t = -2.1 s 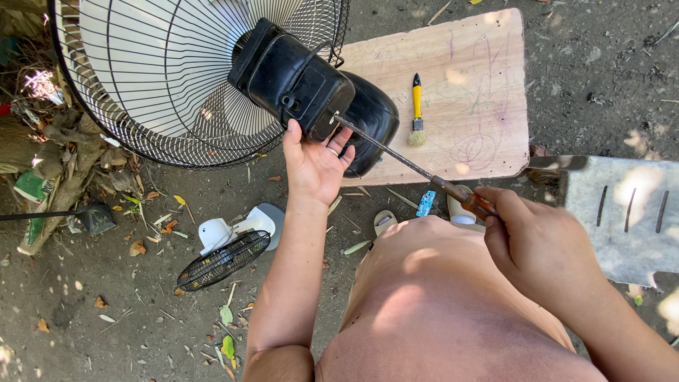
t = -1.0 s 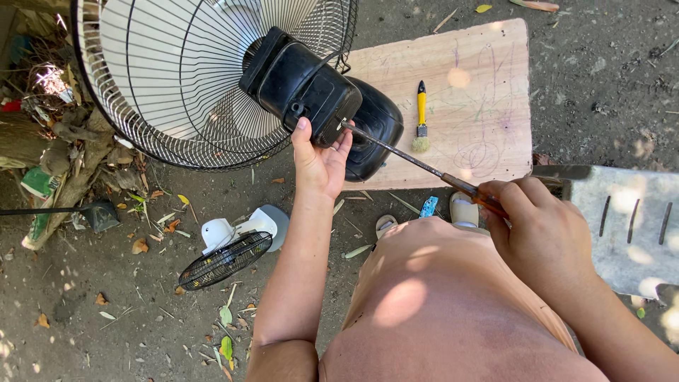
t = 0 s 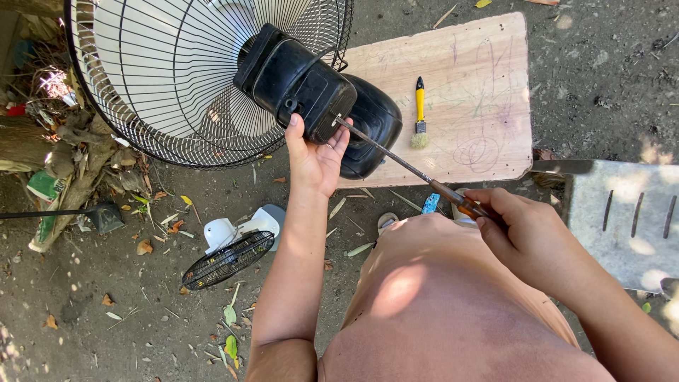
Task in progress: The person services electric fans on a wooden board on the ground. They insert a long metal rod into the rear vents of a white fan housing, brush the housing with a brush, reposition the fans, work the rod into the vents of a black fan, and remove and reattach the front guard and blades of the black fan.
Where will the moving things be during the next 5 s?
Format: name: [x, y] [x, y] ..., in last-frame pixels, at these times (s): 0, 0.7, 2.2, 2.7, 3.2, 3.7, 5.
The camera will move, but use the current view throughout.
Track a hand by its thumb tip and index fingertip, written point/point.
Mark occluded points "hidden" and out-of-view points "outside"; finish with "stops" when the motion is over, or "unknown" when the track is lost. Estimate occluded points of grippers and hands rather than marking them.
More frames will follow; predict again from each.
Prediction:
long screwdriver with orange handle: [426, 178] [423, 182] [423, 182] [422, 181] [419, 180] [413, 175] [460, 117]
large black electric fan: [278, 74] [277, 73] [276, 75] [276, 76] [265, 88] [258, 93] [364, 149]
left hand: [290, 115]/[324, 104] [289, 116]/[320, 104] [289, 116]/[320, 103] [288, 117]/[320, 104] [275, 126]/[308, 110] [265, 128]/[303, 111] [329, 218]/[342, 204]
right hand: [477, 219]/[471, 194] [476, 225]/[466, 197] [475, 223]/[467, 197] [474, 224]/[465, 197] [464, 229]/[459, 199] [456, 222]/[444, 200] [471, 139]/[475, 120]

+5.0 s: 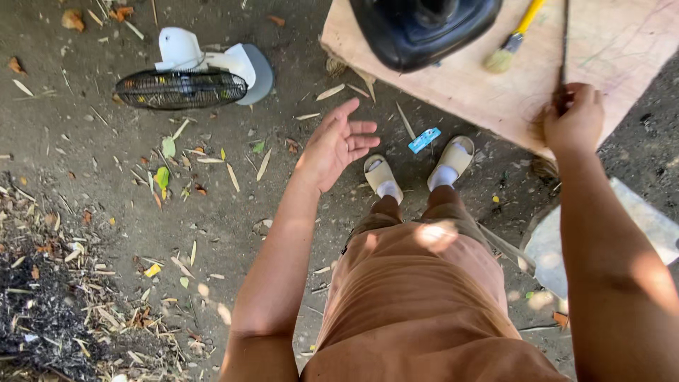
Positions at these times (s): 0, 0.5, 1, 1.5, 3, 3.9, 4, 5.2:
large black electric fan: [424, 23] [424, 23] [424, 23] [424, 23] [424, 23] [424, 23] [424, 23] outside
left hand: [340, 103]/[359, 94] [319, 188]/[327, 184] [316, 206]/[322, 205] [354, 163]/[356, 163] [355, 146]/[350, 140] [351, 178]/[358, 177] [338, 165]/[352, 166] outside
right hand: [544, 94]/[568, 73] [552, 135]/[585, 96] [506, 161]/[519, 144] [391, 156]/[394, 151] [372, 129]/[375, 123] [418, 180]/[419, 174] [471, 151]/[475, 146] [516, 45]/[514, 25]

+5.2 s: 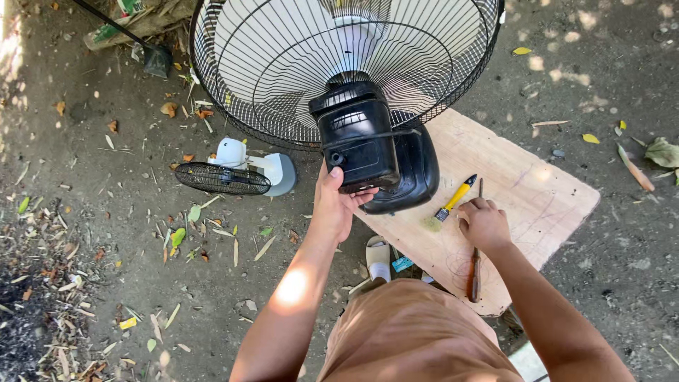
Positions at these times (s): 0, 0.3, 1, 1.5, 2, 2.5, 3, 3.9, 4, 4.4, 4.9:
large black electric fan: [353, 111] [359, 114] [372, 112] [380, 112] [386, 111] [390, 111] stops
left hand: [338, 167]/[348, 148] [341, 169]/[353, 147] [359, 171]/[359, 148] [361, 171]/[359, 148] [366, 172]/[362, 146] [372, 177]/[359, 145] [376, 175]/[364, 145] [372, 169]/[368, 138] [374, 171]/[367, 139] [375, 172]/[359, 128] [377, 171]/[358, 124]
right hand: [455, 215]/[454, 201] [440, 187]/[450, 166] [398, 169]/[411, 138] [407, 166]/[418, 140] [412, 166]/[421, 141] [417, 174]/[424, 145] [416, 164]/[428, 135] [410, 165]/[428, 135] [411, 167]/[429, 138] [414, 168]/[428, 145] [412, 168]/[427, 147]

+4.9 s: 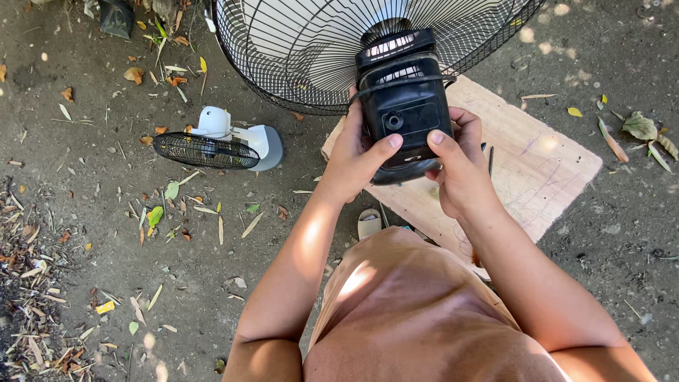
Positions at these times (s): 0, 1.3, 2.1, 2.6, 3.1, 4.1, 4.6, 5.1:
large black electric fan: [399, 76] [393, 72] [393, 70] [399, 78] [400, 71] [404, 73] [403, 73] [427, 71]
left hand: [400, 135]/[375, 86] [410, 118]/[381, 109] [404, 119]/[388, 110] [374, 93]/[352, 61] [373, 59]/[359, 45] [374, 61]/[360, 47] [375, 59]/[361, 43] [404, 132]/[392, 105]
right hand: [436, 133]/[446, 112] [423, 135]/[442, 110] [421, 123]/[439, 86] [426, 137]/[442, 91] [430, 131]/[443, 96] [437, 134]/[446, 104] [441, 130]/[448, 104] [478, 134]/[475, 110]

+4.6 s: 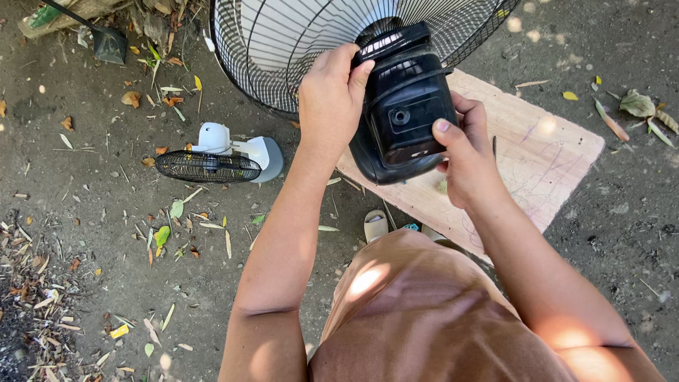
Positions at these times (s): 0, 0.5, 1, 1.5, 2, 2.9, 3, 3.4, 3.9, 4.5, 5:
large black electric fan: [399, 70] [421, 67] [446, 75] [445, 89] [432, 84] [401, 74] [397, 73] [370, 81] [378, 78] [378, 84] [387, 82]
left hand: [371, 59]/[355, 45] [404, 129]/[390, 103] [452, 179]/[412, 110] [443, 183]/[401, 101] [436, 183]/[388, 80] [409, 156]/[353, 95] [419, 165]/[340, 112] [423, 150]/[341, 127] [419, 149]/[347, 121] [425, 153]/[344, 128] [417, 159]/[343, 136]
right hand: [442, 123]/[446, 97] [480, 123]/[473, 100] [516, 123]/[503, 91] [520, 146]/[506, 110] [491, 143]/[498, 99] [548, 111]/[587, 73] [553, 85]/[619, 32] [489, 44]/outside [491, 45]/outside [488, 46]/outside [497, 49]/outside

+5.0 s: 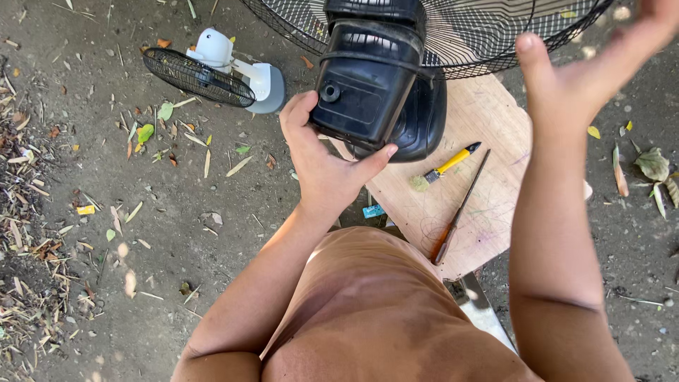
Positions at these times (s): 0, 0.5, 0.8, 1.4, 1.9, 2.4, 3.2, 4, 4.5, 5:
large black electric fan: [373, 51] [374, 47] [376, 47] [377, 44] [373, 40] [378, 44] [389, 43] [397, 40] [399, 41] [403, 49]
black power cord: [377, 59] [377, 84] [366, 162] [425, 181] stops
left hand: [386, 147]/[309, 95] [391, 151]/[314, 92] [356, 158]/[304, 128] [404, 126]/[324, 60] [399, 127]/[318, 73] [408, 133]/[332, 80] [357, 87]/[343, 55] [381, 111]/[344, 42] [394, 92]/[370, 91] [394, 140]/[377, 85]
right hand: [517, 56]/outside [398, 102]/[407, 89] [395, 171]/[395, 159] [436, 105]/[449, 48] [422, 60]/outside [413, 40]/outside [417, 59]/outside [419, 72]/outside [429, 81]/outside [427, 99]/[460, 14]

